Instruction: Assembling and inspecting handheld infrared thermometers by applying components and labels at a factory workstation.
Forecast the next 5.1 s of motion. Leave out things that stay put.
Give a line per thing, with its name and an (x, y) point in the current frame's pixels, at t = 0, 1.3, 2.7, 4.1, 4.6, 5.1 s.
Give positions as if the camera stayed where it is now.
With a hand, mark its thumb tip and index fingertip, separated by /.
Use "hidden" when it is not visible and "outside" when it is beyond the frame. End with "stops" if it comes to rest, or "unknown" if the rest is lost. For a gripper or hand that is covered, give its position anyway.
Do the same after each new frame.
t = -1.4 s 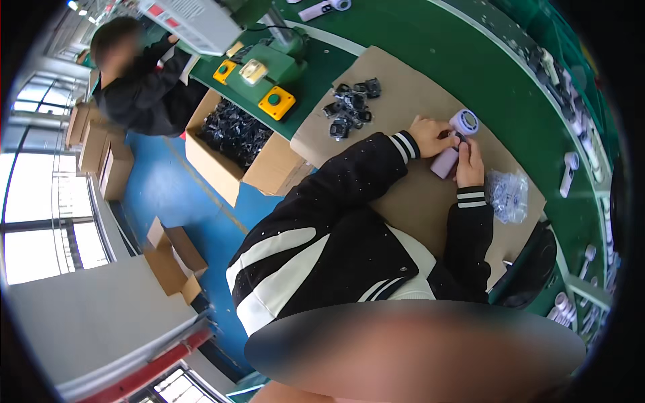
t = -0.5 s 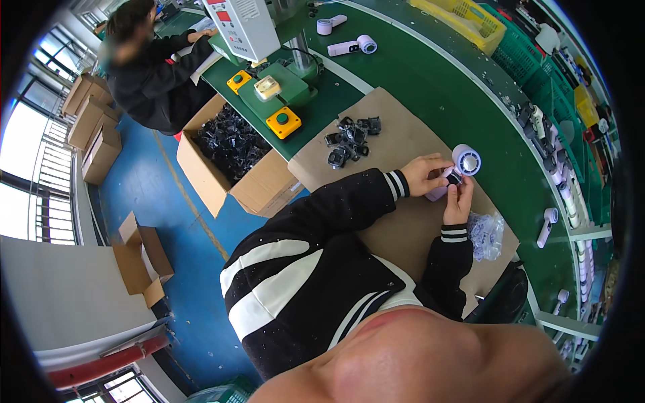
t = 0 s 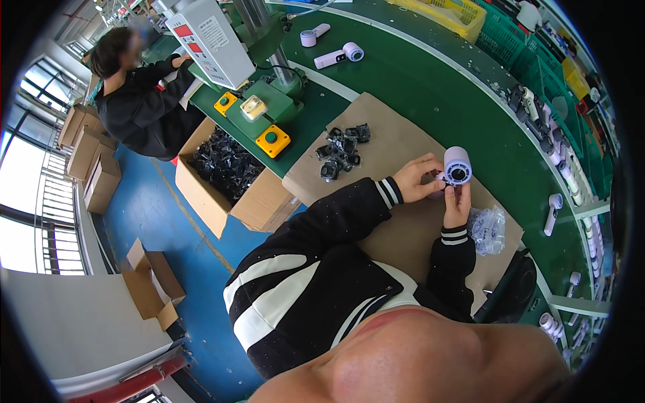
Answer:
lilac handheld device: (453, 173) (441, 157) (436, 159) (476, 134) stops
black display cover: hidden hidden (425, 160) (517, 163) stops
left hand: (440, 184)/(446, 172) (427, 168)/(430, 156) (426, 162)/(414, 124) (434, 205)/(445, 194) (434, 208)/(446, 197) (435, 210)/(446, 199)
right hand: (450, 187)/(455, 173) (422, 194)/(432, 175) (426, 189)/(420, 190) (508, 235)/(506, 238) (495, 230)/(497, 228) (495, 230)/(495, 227)

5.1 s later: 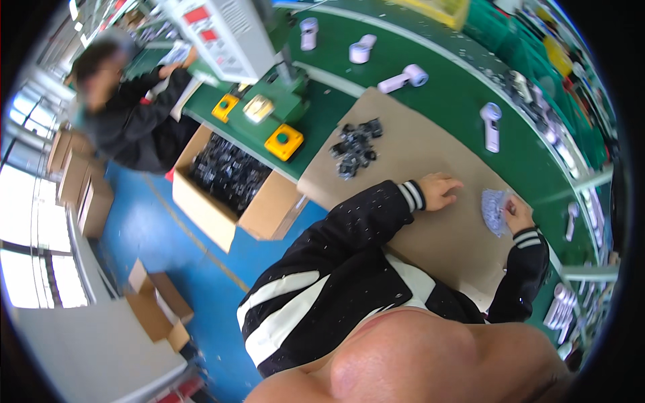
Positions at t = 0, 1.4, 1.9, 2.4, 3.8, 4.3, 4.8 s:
lilac handheld device: (362, 48) (362, 48) (362, 48) (388, 57) (424, 173) (421, 163) (419, 160)
black display cover: hidden hidden hidden hidden (362, 129) (391, 137) (401, 151)
left hand: (451, 198)/(459, 186) (444, 197)/(454, 188) (417, 93)/(423, 81) (379, 70)/(369, 56) (364, 119)/(362, 107) (386, 144)/(384, 137) (396, 152)/(395, 152)
right hand: (506, 210)/(506, 207) (454, 181)/(448, 175) (454, 187)/(451, 182) (451, 184)/(449, 181) (418, 175)/(417, 168) (414, 170)/(420, 160) (413, 169)/(423, 157)

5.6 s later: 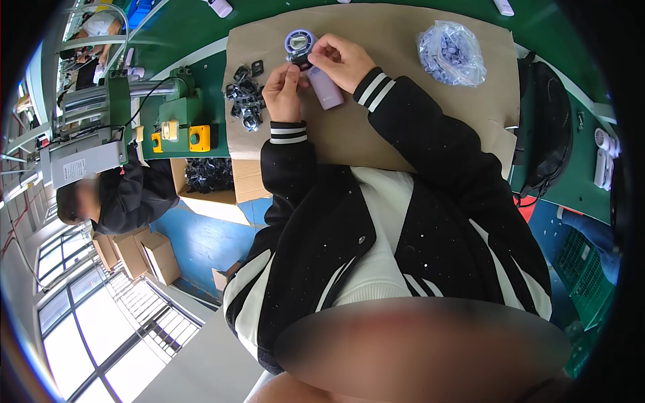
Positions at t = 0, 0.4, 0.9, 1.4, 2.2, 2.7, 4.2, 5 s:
lilac handheld device: (314, 71) (314, 71) (316, 69) (316, 69) (343, 6) outside (371, 15) (359, 31)
black display cover: (301, 60) (311, 60) (312, 56) (308, 66) (313, 15) (302, 12) hidden (365, 35)
left hand: (295, 70)/(296, 62) (306, 70)/(303, 64) (309, 69)/(306, 63) (304, 68)/(299, 67) (343, 15)/outside (359, 18)/outside (356, 33)/(352, 9) (347, 26)/(344, 4)
right hand: (320, 59)/(319, 56) (323, 58)/(325, 58) (328, 51)/(330, 52) (321, 61)/(325, 60) (357, 16)/outside (378, 15)/outside (354, 29)/(351, 11) (349, 30)/(343, 21)

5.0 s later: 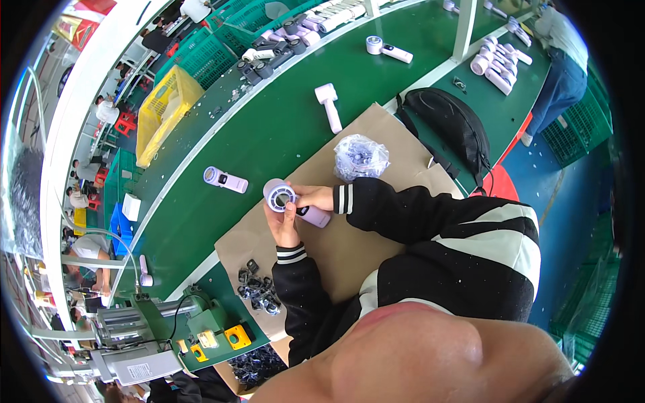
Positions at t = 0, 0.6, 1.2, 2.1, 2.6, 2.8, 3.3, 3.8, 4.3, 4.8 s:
lilac handheld device: (297, 206) (264, 216) (264, 194) (230, 225) stops
black display cover: (301, 210) (263, 219) (253, 220) (227, 224) stops
small lilac button: hidden hidden hidden hidden hidden hidden (362, 137) (300, 195) (308, 191) (303, 189)
left hand: (289, 204)/(276, 189) (258, 211)/(247, 199) (324, 196)/(301, 177) (335, 197)/(326, 181) unknown
right hand: (292, 204)/(284, 200) (293, 222)/(289, 218) (298, 165)/(296, 169) (369, 135)/(357, 133) (359, 145)/(355, 145) (360, 143)/(356, 142) (360, 131)/(356, 129) (305, 190)/(299, 192) (312, 180)/(307, 178) (309, 184)/(302, 182)

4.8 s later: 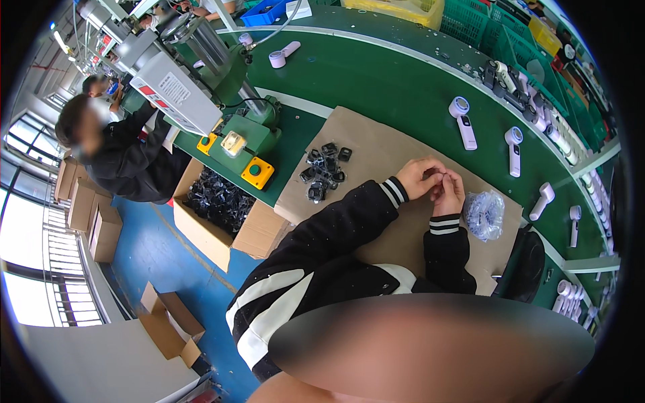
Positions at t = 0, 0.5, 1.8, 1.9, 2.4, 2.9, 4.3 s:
right hand: (447, 178)/(446, 171) (443, 175)/(441, 167) (441, 177)/(439, 171) (443, 177)/(440, 171) (443, 175)/(439, 168) (443, 175)/(438, 170) (436, 183)/(436, 179)

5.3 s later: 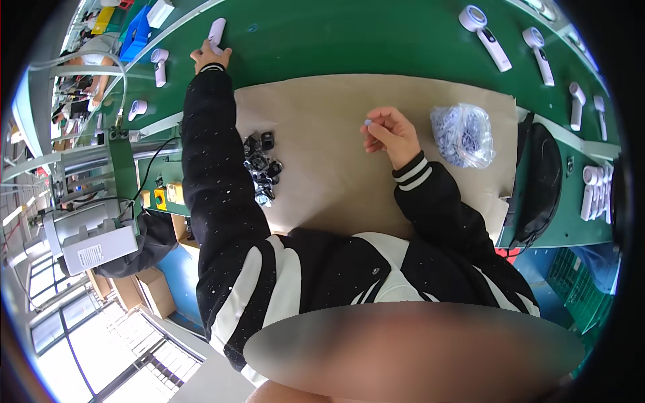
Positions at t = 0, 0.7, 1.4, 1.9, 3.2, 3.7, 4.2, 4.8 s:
lilac handheld device: (215, 38) (329, 133) (346, 157) (343, 150) (334, 171) (334, 171) (334, 171) (339, 149)
black display cover: hidden hidden (274, 140) (275, 130) (303, 154) (305, 165) (320, 151) (339, 139)
small lilac button: (368, 123) (374, 116) (344, 161) (340, 151) hidden hidden hidden hidden
left hand: (225, 51)/(205, 43) (297, 132)/(312, 125) (273, 143)/(264, 132) (279, 134)/(270, 128) (302, 165)/(301, 152) (303, 169)/(306, 153) (317, 154)/(315, 123) (335, 149)/(327, 139)
right hand: (369, 127)/(369, 122) (376, 125)/(374, 118) (355, 162)/(351, 160) (350, 156)/(348, 154) (322, 165)/(320, 142) (317, 162)/(319, 157) (335, 156)/(338, 150) (351, 146)/(356, 137)

